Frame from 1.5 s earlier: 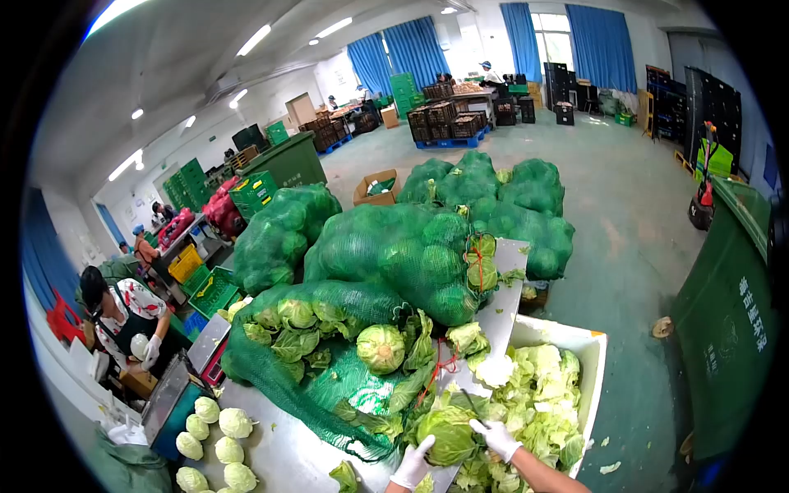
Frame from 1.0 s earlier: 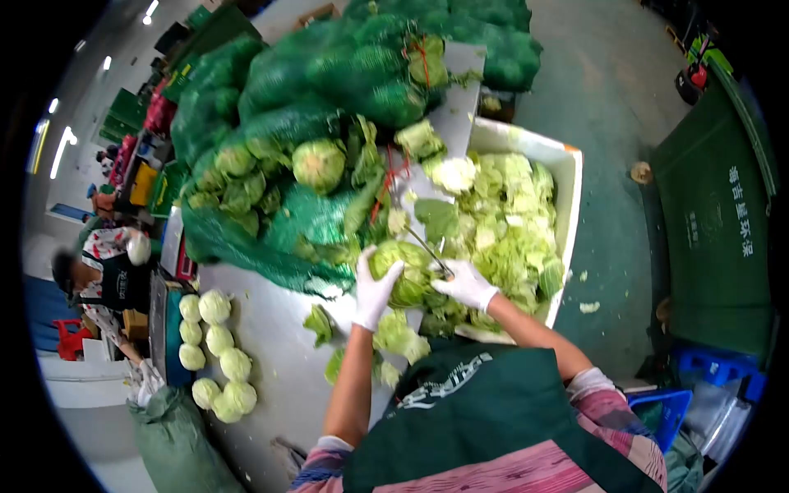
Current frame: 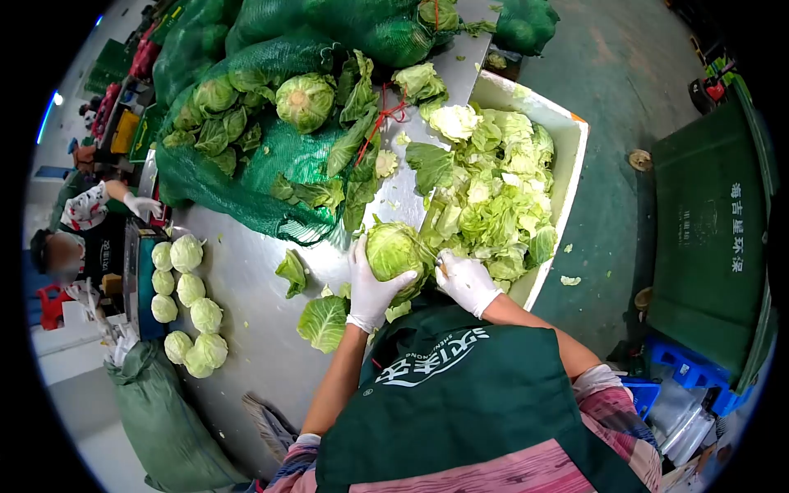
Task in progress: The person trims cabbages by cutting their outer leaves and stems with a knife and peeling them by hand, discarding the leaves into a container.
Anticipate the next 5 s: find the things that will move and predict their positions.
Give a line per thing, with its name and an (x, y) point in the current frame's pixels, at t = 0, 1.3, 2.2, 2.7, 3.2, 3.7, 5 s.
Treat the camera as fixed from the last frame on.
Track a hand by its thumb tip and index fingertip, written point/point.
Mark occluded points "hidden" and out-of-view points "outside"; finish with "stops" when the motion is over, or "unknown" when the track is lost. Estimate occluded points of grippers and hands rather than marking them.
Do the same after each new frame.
green cabbage: (397, 254) (385, 224) (391, 227) (386, 233) (391, 231) (396, 231) (384, 222)
knife with wooden handle: (434, 259) hidden (429, 186) (414, 204) (398, 225) hidden (452, 165)
left hand: (411, 275)/(363, 236) (382, 230)/(364, 221) (383, 232)/(366, 225) (376, 247)/(365, 230) (387, 246)/(368, 219) (391, 244)/(371, 217) (371, 227)/(348, 215)
right hand: (438, 268)/(444, 263) (484, 200)/(497, 188) (428, 194)/(429, 191) (402, 215)/(427, 186) (408, 237)/(408, 192) (413, 189)/(413, 179) (459, 178)/(463, 168)

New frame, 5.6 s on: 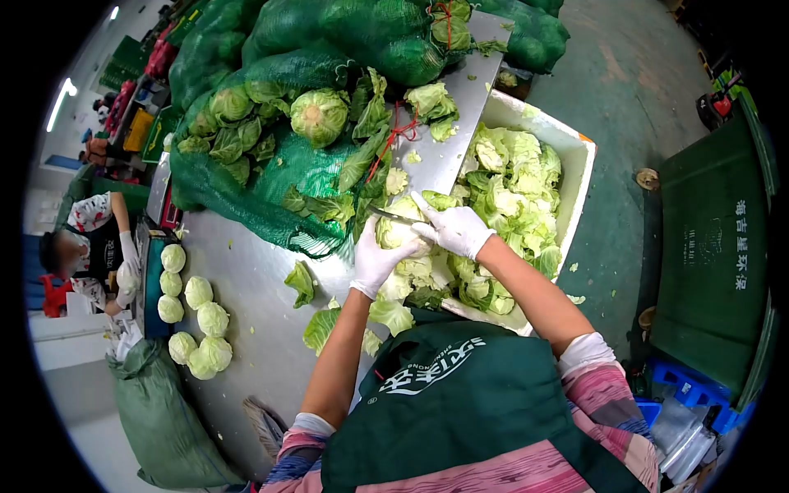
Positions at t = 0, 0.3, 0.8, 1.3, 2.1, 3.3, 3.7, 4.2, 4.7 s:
green cabbage: (402, 228) (410, 233) (401, 227) (405, 232) (395, 233) (376, 244) (388, 260) (393, 255) (401, 263)
knife with wooden handle: (399, 218) (403, 214) (408, 206) (405, 195) (431, 198) hidden (515, 163) (394, 253) (390, 255)
left hand: (417, 245)/(384, 213) (416, 252)/(384, 217) (400, 244)/(370, 205) (427, 254)/(383, 211) (397, 258)/(365, 216) (364, 249)/(386, 225) (351, 250)/(390, 240) (365, 246)/(399, 239) (381, 250)/(410, 241)
right hand: (416, 228)/(417, 191) (431, 191)/(431, 187) (416, 220)/(418, 198) (405, 215)/(428, 214) (420, 231)/(432, 197) (414, 265)/(431, 203) (485, 178)/(480, 182) (408, 282)/(400, 225) (403, 292)/(407, 232)

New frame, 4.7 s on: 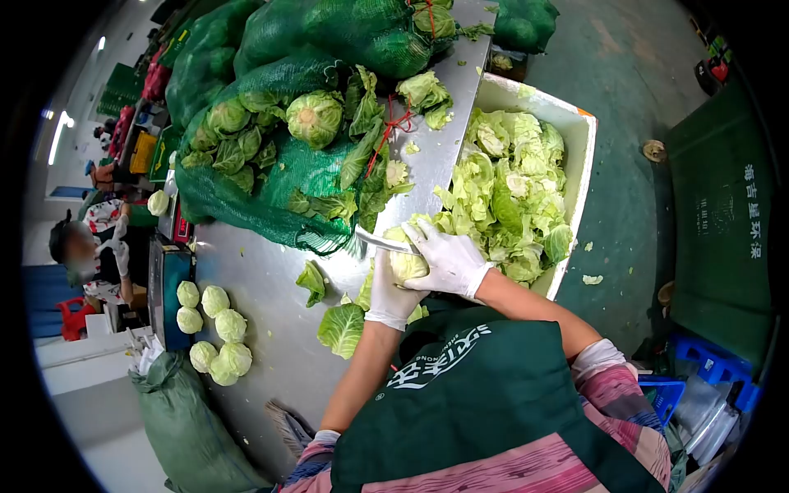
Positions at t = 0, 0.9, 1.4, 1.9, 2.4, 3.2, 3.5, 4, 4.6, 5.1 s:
green cabbage: (404, 253) (358, 264) (321, 286) (293, 280) (217, 292) stops
green cabbage: (313, 118) (313, 118) (313, 118) (313, 118) (313, 118) (305, 129) (359, 190) (414, 207) (416, 204) (400, 226)
knife with wooden handle: (392, 245) (389, 215) (387, 193) (417, 247) (491, 192) (494, 140) (442, 164) (432, 202) (441, 200) (459, 194)
left hand: (383, 241)/(412, 229) (324, 268)/(369, 248) (300, 284)/(334, 265) (273, 290)/(288, 266) (267, 175)/(276, 171) (311, 130)/(283, 133) (360, 203)/(325, 170) (431, 227)/(383, 185) (439, 220)/(390, 181) (416, 251)/(369, 209)
right hand: (408, 281)/(407, 220) (407, 245)/(412, 202) (385, 244)/(379, 221) (406, 259)/(411, 261) (486, 207)/(492, 180) (497, 163)/(500, 144) (450, 188)/(453, 177) (450, 226)/(454, 215) (457, 216)/(464, 208) (458, 211)/(466, 215)

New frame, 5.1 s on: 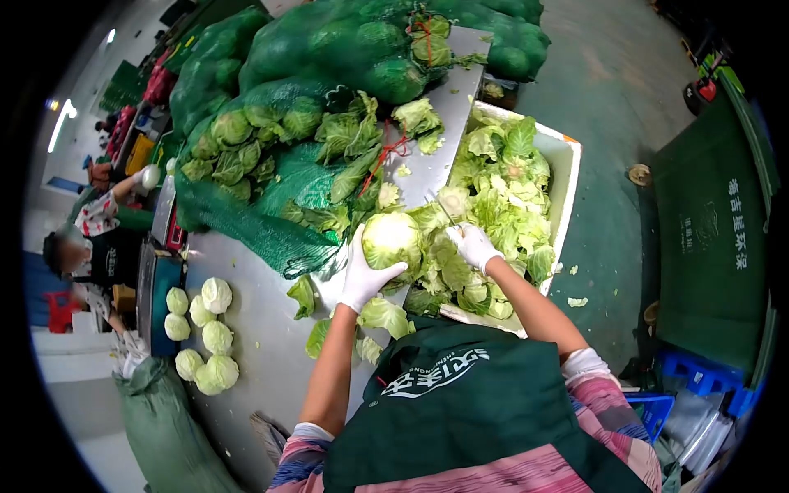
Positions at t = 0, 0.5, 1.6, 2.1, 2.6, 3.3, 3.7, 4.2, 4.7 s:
green cabbage: (391, 243) (386, 253) (380, 248) (380, 263) (376, 261) (374, 265) (375, 273) (359, 258) (367, 253)
knife with wooden handle: (448, 216) (396, 230) (391, 233) (419, 206) (397, 223) (390, 227) (387, 232) (384, 237) (392, 226)
left hand: (405, 267)/(362, 226) (388, 259)/(359, 242) (391, 253)/(349, 232) (383, 277)/(349, 254) (382, 268)/(350, 261) (377, 277)/(337, 262) (383, 302)/(347, 266) (366, 271)/(324, 256) (376, 285)/(342, 232)
right hand: (446, 232)/(453, 236) (404, 240)/(404, 216) (399, 247)/(410, 220) (422, 212)/(427, 212) (389, 244)/(410, 233) (381, 255)/(403, 226) (372, 237)/(391, 231) (381, 249)/(390, 234) (389, 246)/(393, 246)

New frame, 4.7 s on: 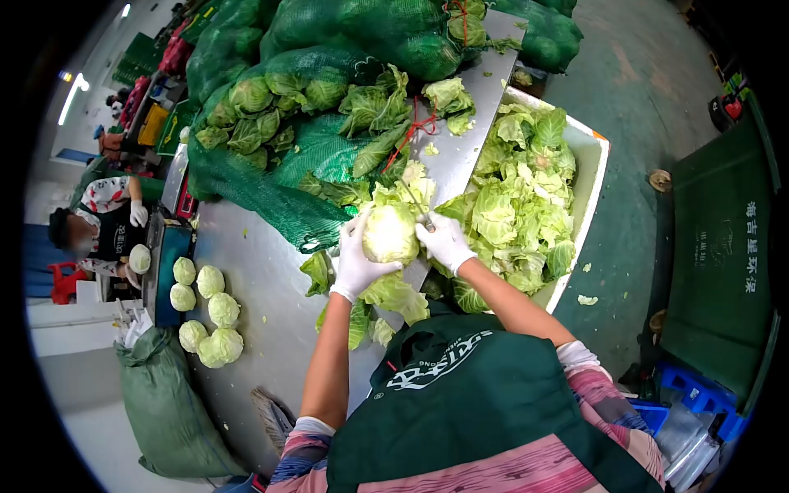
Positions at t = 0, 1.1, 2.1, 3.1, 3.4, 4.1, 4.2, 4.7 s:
knife with wooden handle: (418, 206) (397, 218) hidden (408, 209) (410, 225) (413, 223) stops
left hand: (397, 267)/(365, 209) (417, 260)/(371, 214) (410, 266)/(360, 227) (401, 272)/(342, 238) (417, 261)/(388, 208) (396, 267)/(355, 235) stops
right hand: (413, 227)/(417, 228) (410, 230)/(412, 196) (397, 230)/(397, 202) (411, 220)/(418, 207) (417, 240)/(426, 217) (440, 207)/(446, 196) (420, 217)/(443, 187) (405, 228)/(413, 228)

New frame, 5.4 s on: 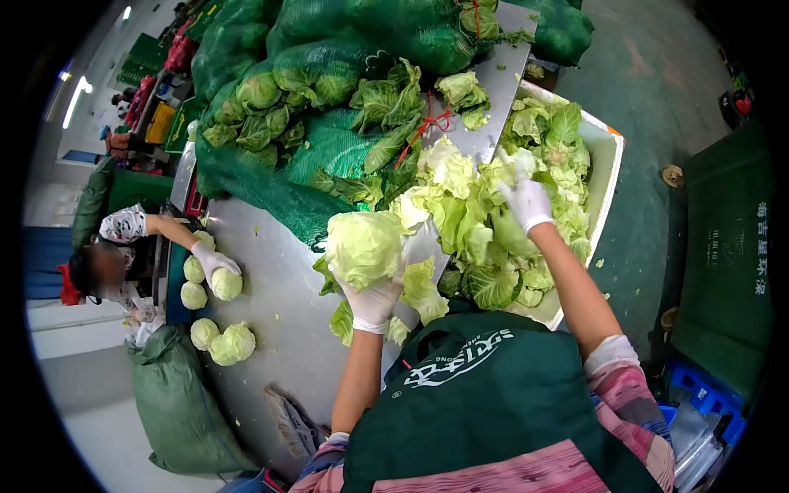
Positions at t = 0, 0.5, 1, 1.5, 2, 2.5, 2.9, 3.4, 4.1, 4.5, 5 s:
green cabbage: (364, 248) (381, 256) (365, 256) (254, 296) (209, 286) stops
green cabbage: hidden hidden hidden (207, 136) (207, 136) (207, 136) (207, 136) (207, 136) (243, 212) (249, 219) (271, 213)
knife with wooden handle: (434, 211) (436, 203) (444, 210) (450, 215) (474, 139) (377, 52) (416, 77) (423, 231) (530, 187) (526, 184) (526, 208)
open green mesh cabbage sack: (292, 142) (292, 142) (292, 142) (292, 142) (293, 143) (287, 151) (289, 175) (319, 219) (327, 209) stops
left hand: (365, 263)/(377, 236) (412, 264)/(385, 226) (348, 266)/(378, 250) (247, 278)/(268, 255) (275, 189)/(276, 193) (248, 238)/(258, 230) (273, 286)/(287, 278) (267, 375)/(272, 374) (251, 203)/(218, 214) (269, 231)/(214, 225) (293, 227)/(239, 206)
right hand: (498, 185)/(514, 169) (428, 247)/(431, 247) (449, 230)/(452, 218) (452, 236)/(450, 215) (483, 144)/(499, 117) (381, 68)/(383, 66) (429, 90)/(430, 92) (414, 241)/(415, 227) (527, 221)/(538, 200) (519, 195)/(522, 196) (526, 224)/(530, 213)

